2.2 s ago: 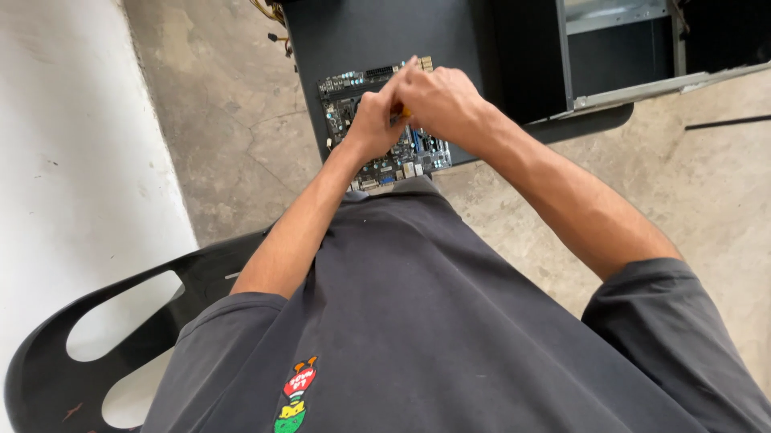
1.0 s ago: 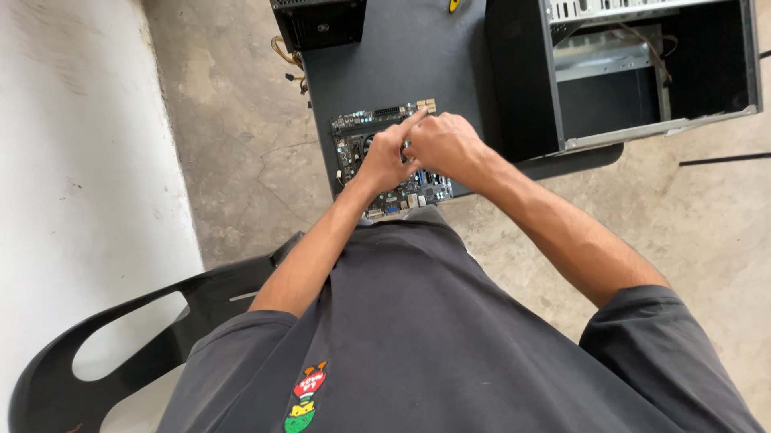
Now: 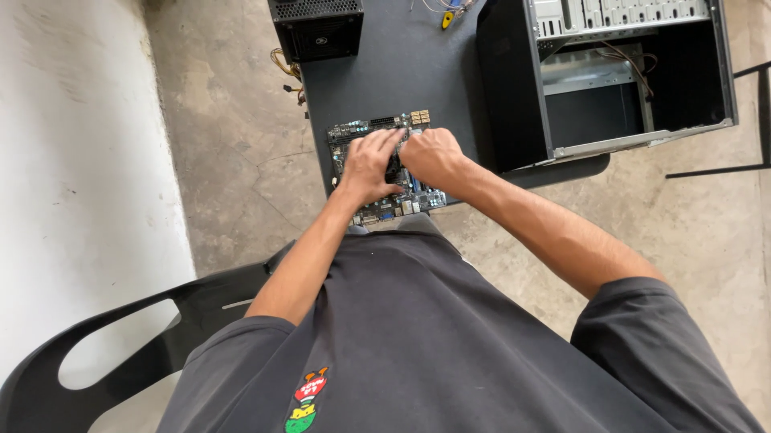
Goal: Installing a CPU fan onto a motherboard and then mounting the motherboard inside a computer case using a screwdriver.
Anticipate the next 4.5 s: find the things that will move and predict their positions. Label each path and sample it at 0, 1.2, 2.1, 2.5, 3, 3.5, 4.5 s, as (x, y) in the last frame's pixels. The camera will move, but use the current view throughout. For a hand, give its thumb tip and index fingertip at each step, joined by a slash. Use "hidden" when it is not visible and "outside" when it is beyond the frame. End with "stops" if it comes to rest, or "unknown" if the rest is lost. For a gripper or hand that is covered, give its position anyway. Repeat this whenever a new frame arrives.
yellow-handled screwdriver: hidden (451, 137) (471, 138) stops
left hand: (401, 189)/(404, 132) (333, 156)/(327, 147) (351, 165)/(342, 155) (350, 167)/(341, 156) (350, 168)/(341, 158) (351, 169)/(344, 160) (330, 215)/(329, 187)
right hand: (409, 156)/(411, 142) (457, 149)/(466, 145) (392, 156)/(397, 149) (393, 159)/(400, 153) (392, 163)/(388, 149) (390, 143)/(400, 153) (418, 165)/(416, 163)

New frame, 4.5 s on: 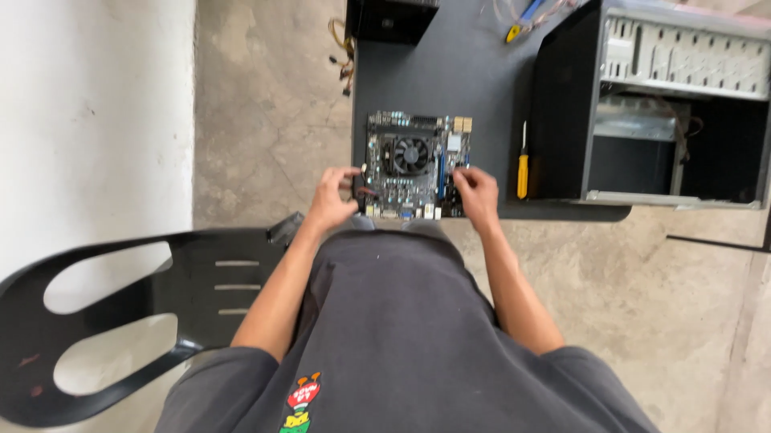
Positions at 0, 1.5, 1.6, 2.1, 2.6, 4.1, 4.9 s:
CPU fan cable: (367, 190) (362, 166) (363, 165) (384, 151) stops
left hand: (355, 200)/(360, 172) (356, 163)/(342, 168) (358, 163)/(346, 165) (373, 133)/(377, 116) (371, 140)/(377, 127) (376, 143)/(376, 139) (369, 141)/(375, 139)
right hand: (454, 172)/(452, 170) (466, 183)/(462, 178) (466, 183)/(462, 178) (472, 186)/(468, 182) stops

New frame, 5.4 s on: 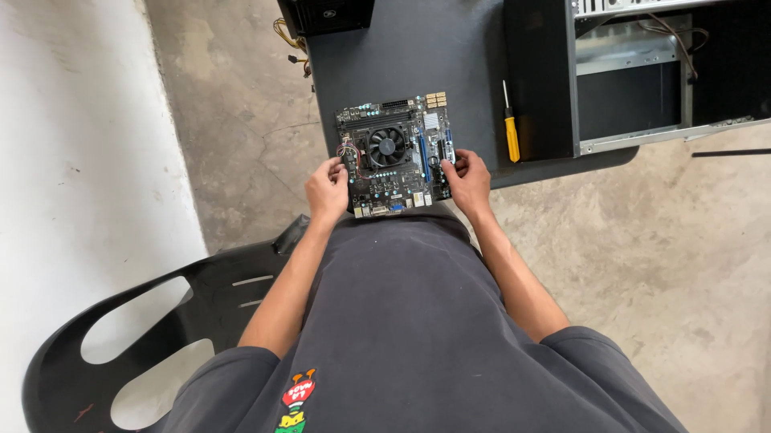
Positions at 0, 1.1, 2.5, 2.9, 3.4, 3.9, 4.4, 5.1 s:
motherboard with CPU fan: (396, 155) (696, 105) (559, 119) stops
left hand: (342, 170)/(340, 160) (618, 115)/(609, 100) (504, 136)/(497, 134) (508, 136)/(498, 134) (502, 141)/(493, 139) (521, 131)/(503, 102) (520, 135)/(495, 118) (495, 137)/(495, 132)
right hand: (443, 162)/(457, 153) (739, 130)/(749, 117) (599, 136)/(616, 132) (601, 134)/(614, 125) (600, 135)/(612, 127) (600, 133)/(613, 120) (602, 135)/(616, 125) (603, 135)/(617, 126)

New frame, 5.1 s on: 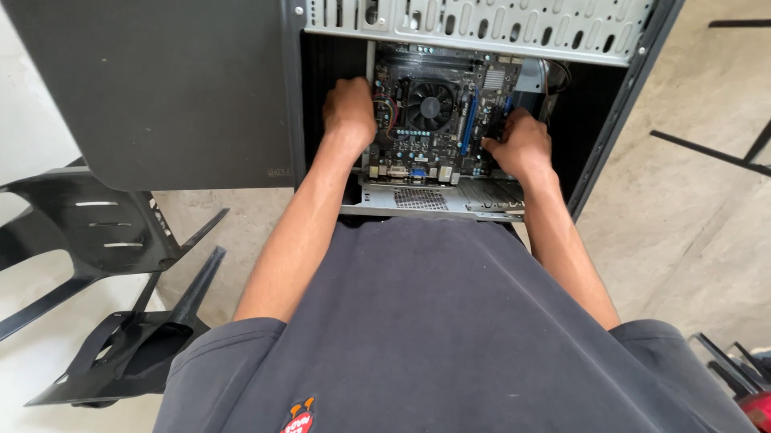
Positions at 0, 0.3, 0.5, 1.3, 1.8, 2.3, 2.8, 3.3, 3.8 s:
left hand: (358, 120)/(362, 111) (355, 123)/(361, 114) (354, 128)/(357, 115) (356, 124)/(358, 118) (352, 126)/(357, 121) (360, 123)/(366, 94) (470, 78)/(441, 47) (471, 81)/(436, 43) (461, 80)/(421, 47)

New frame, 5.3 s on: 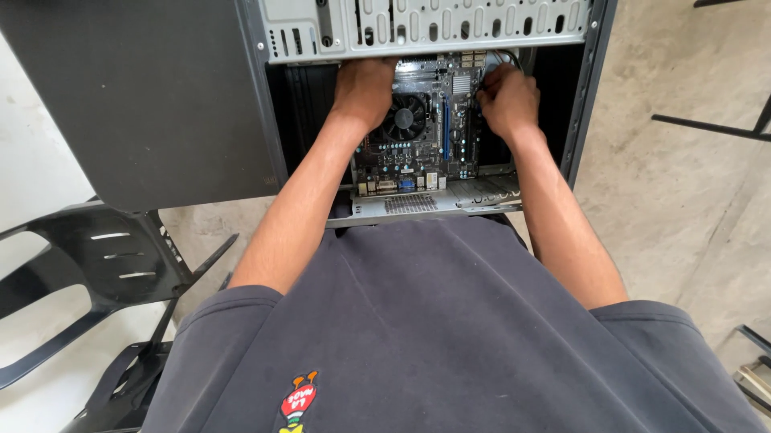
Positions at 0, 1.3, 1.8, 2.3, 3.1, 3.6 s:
motherboard with CPU fan: (417, 124) (419, 130) (419, 126) (414, 123) (424, 134) (423, 141)
left hand: (386, 76)/(401, 56) (387, 77)/(397, 68) (395, 72)/(398, 67) (400, 81)/(395, 79) (409, 72)/(403, 62) (427, 86)/(419, 57)
right hand: (481, 96)/(486, 86) (479, 102)/(490, 89) (477, 100)/(485, 99) (476, 101)/(485, 103) (462, 104)/(474, 87) outside

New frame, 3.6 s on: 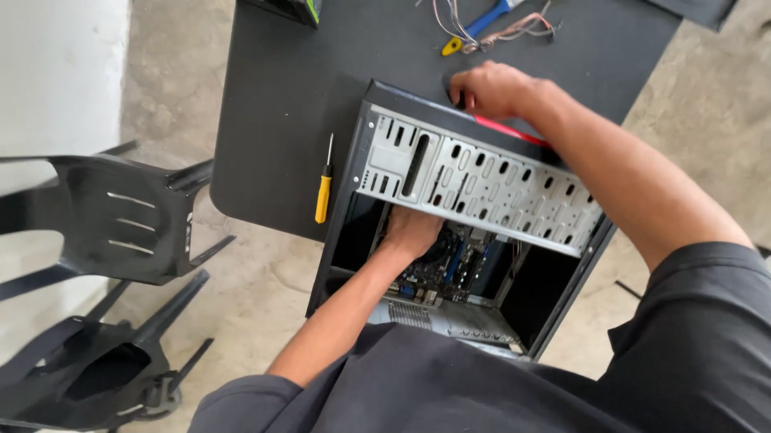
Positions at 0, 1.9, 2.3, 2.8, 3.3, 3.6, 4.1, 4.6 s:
motherboard with CPU fan: (436, 257) (437, 241) stops
yellow-handled screwdriver: (325, 182) (239, 247) (420, 287) (505, 349) (562, 396) (548, 382) (531, 334) (519, 314)
small screw: hidden hidden (478, 281) (505, 305) (527, 324) (520, 316) (523, 293) (505, 268)
left hand: (461, 228)/(463, 202) (246, 204)/(263, 193) (473, 275)/(471, 265) (525, 307)/(530, 304) (523, 322)/(535, 317) (516, 315)/(527, 311) (522, 293)/(527, 290) (506, 264)/(508, 266)

